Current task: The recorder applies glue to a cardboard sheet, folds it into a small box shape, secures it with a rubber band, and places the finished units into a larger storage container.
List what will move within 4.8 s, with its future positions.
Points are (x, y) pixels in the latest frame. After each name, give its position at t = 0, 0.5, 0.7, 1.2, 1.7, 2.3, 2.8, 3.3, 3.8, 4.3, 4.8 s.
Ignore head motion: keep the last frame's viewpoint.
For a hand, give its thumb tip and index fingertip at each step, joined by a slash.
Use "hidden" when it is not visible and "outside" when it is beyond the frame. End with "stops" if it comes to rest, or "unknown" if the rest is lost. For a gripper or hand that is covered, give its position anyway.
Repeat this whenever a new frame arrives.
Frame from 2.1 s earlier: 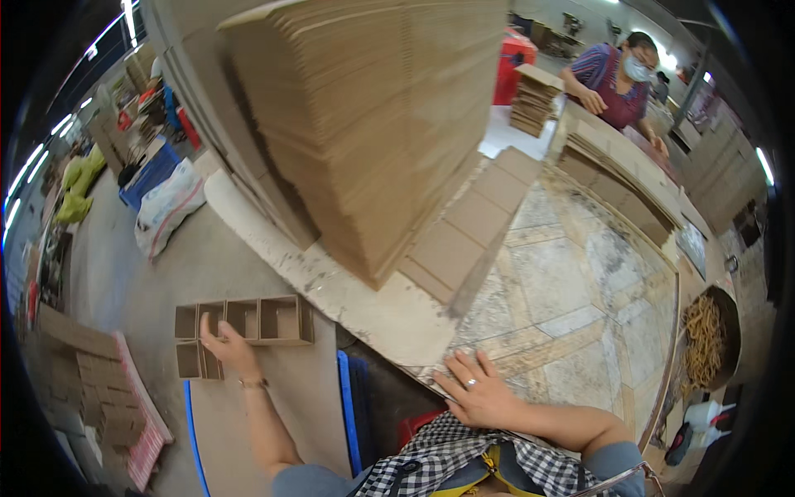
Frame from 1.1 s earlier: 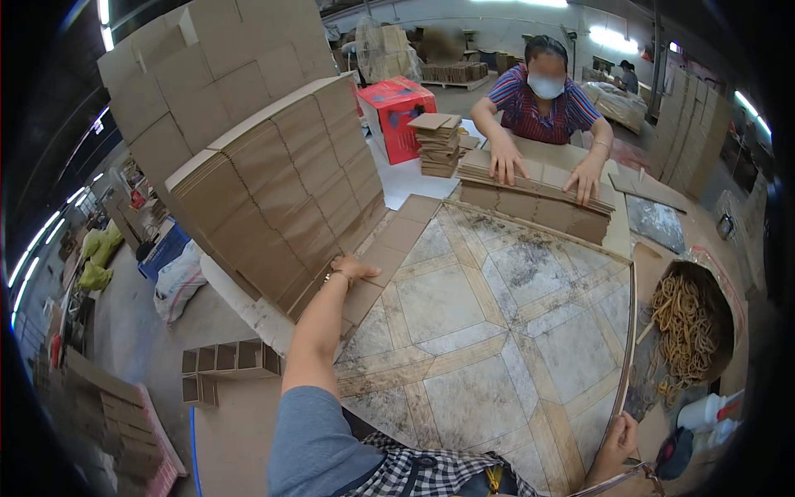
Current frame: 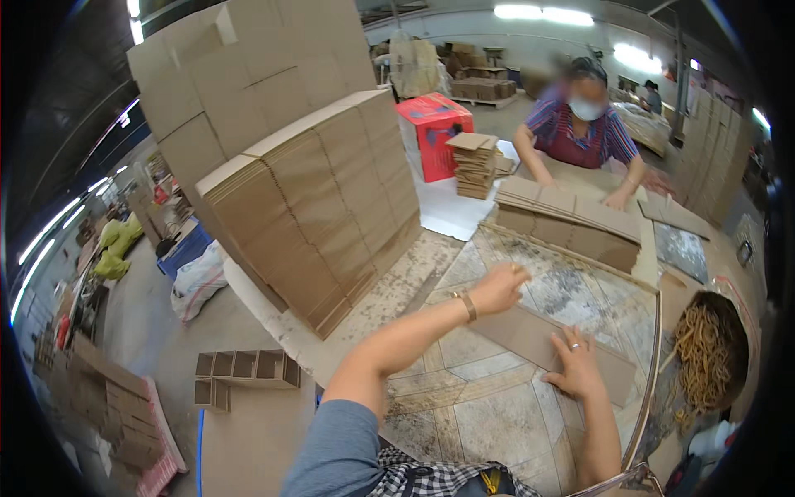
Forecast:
creased cardboard strip: (547, 342) (546, 325) (549, 316) (557, 310) (597, 282) (597, 282) (597, 282) (597, 282) (595, 281) (604, 274) (518, 416)
creased cardboard strip: hidden (317, 116) (321, 115) (357, 99) (525, 373) (566, 321) (537, 376) (523, 415) (522, 396) (542, 378) (557, 362)
left hand: (511, 294)/(516, 283) (300, 153)/(274, 137) (294, 153)/(271, 128) (313, 157)/(304, 99) (490, 389)/(520, 349) (533, 328)/(561, 300) (513, 380)/(543, 348) (500, 420)/(533, 395) (568, 294)/(574, 266) (572, 271)/(573, 265) (477, 429)/(487, 421)
right hand: (541, 384)/(550, 339) (564, 369)/(569, 312) (576, 355)/(575, 300) (572, 332)/(584, 291) (570, 433)/(597, 374) (614, 371)/(624, 324) (599, 422)/(612, 375) (590, 455)/(597, 417) (590, 434)/(603, 403) (609, 414)/(622, 390) (646, 395)/(647, 381)

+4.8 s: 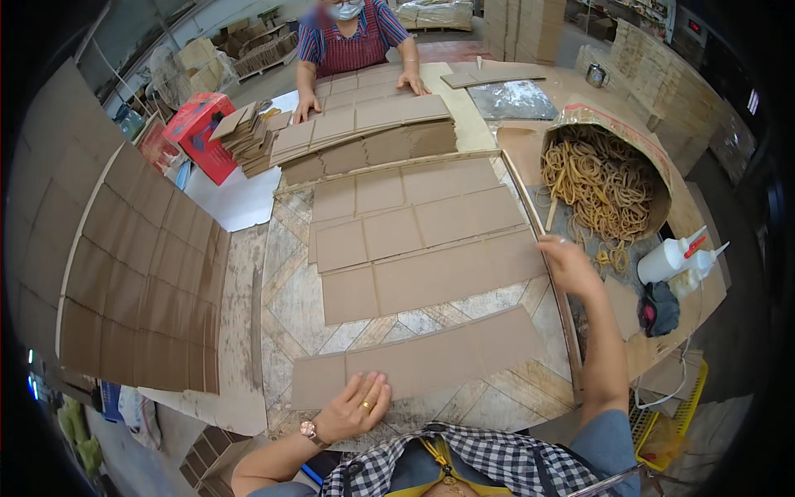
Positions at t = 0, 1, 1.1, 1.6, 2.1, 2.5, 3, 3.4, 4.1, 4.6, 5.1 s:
creased cardboard strip: (416, 358) (438, 328) stops
creased cardboard strip: (400, 223) (400, 223) (400, 223) (400, 223) (414, 223) (423, 223) stops
creased cardboard strip: (419, 227) (412, 225) (407, 225) (443, 387) stops
white glue bottle with white nozzle: (662, 261) (662, 261) (662, 261) (662, 261) (662, 261) (662, 261) (662, 261) (667, 259) (661, 244) (639, 272) (456, 139)
left hand: (382, 397)/(384, 384) (401, 254)/(394, 203) (400, 259)/(392, 205) (420, 429)/(421, 391) (304, 230)/(310, 224) (297, 206)/(302, 205) (309, 195)/(312, 191) (304, 314)/(310, 301) (305, 378)/(314, 367) (399, 421)/(392, 389) (406, 421)/(394, 410)
right hand: (548, 261)/(539, 247) (465, 244)/(453, 192) (467, 246)/(452, 194) (491, 419)/(480, 399) (537, 386)/(543, 371) (623, 334)/(616, 334) (650, 280)/(642, 274) (676, 277)/(652, 250) (671, 251)/(662, 231) (652, 286)/(642, 255) (444, 139)/(460, 128)

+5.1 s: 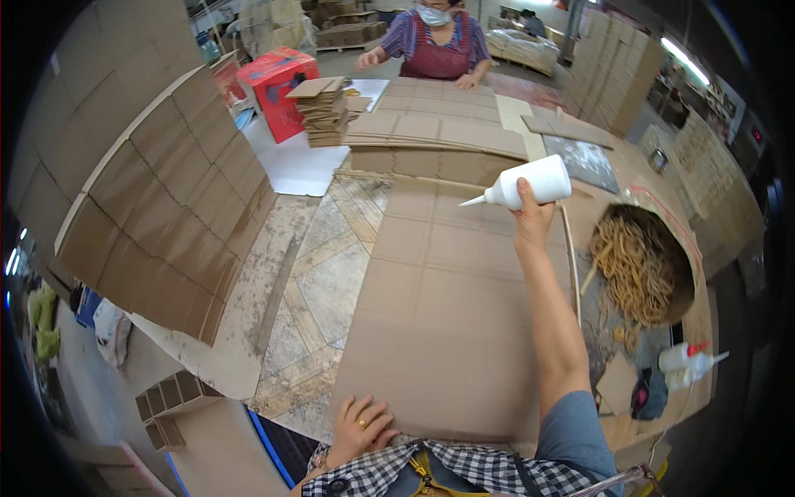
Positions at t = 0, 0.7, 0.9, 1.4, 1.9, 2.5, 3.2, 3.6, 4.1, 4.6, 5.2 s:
white glue bottle with white nozzle: (532, 184) (436, 147) (433, 145) (509, 159) (596, 177) (536, 188) (442, 183) (536, 196) (616, 225) (506, 242) (438, 230)
right hand: (523, 180)/(537, 174) (420, 151)/(444, 138) (418, 151)/(441, 136) (497, 160)/(515, 151) (582, 180)/(598, 172) (538, 178)/(535, 180) (427, 185)/(445, 176) (527, 195)/(540, 190) (607, 222)/(623, 217) (509, 237)/(513, 232) (424, 234)/(444, 221)

